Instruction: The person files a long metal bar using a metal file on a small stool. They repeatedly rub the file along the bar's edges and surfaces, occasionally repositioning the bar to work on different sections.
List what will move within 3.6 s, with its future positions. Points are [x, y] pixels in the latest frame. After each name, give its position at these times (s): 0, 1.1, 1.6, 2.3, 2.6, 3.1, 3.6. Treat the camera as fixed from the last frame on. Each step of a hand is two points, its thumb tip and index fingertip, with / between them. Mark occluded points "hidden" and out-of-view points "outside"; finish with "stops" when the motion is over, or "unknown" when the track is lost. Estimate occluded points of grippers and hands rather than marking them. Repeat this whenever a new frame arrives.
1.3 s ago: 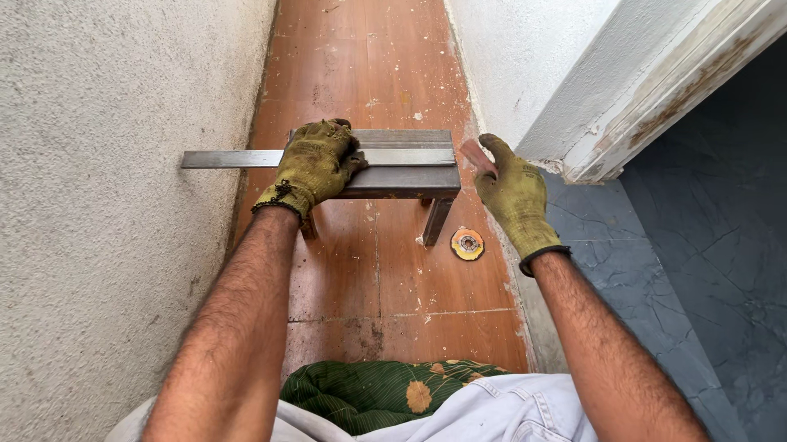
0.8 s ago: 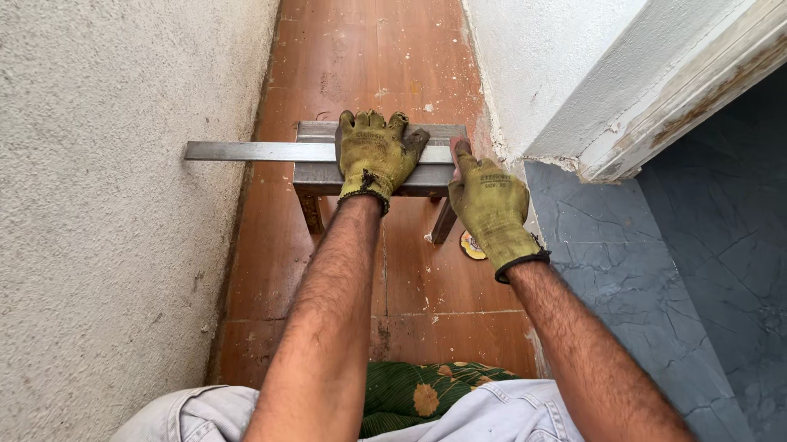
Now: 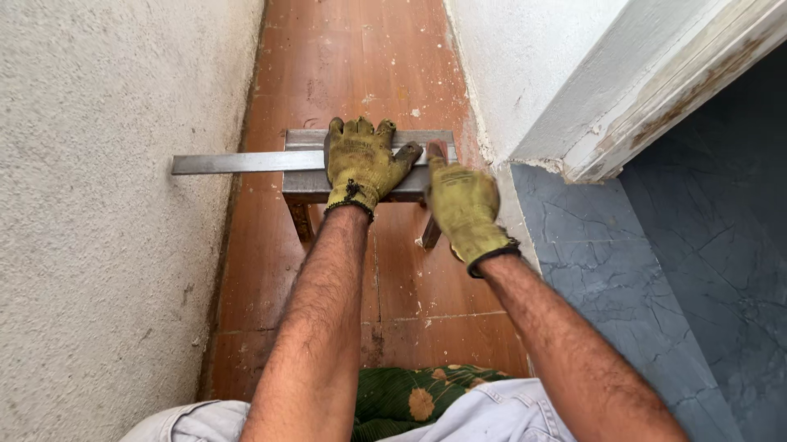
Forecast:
small reddish-brown sandpaper piece: [437, 150] [435, 148] [444, 145] [478, 143] [478, 145] [451, 146] [448, 154]
left hand: [421, 145]/[387, 126] [401, 135]/[384, 125] [401, 133]/[385, 124] [401, 134]/[384, 126] [403, 134]/[387, 123] [409, 143]/[386, 131] [408, 138]/[384, 127]
right hand: [448, 180]/[447, 134] [425, 182]/[422, 153] [452, 179]/[445, 148] [481, 140]/[488, 128] [482, 155]/[483, 138] [465, 165]/[457, 143] [453, 160]/[454, 146]

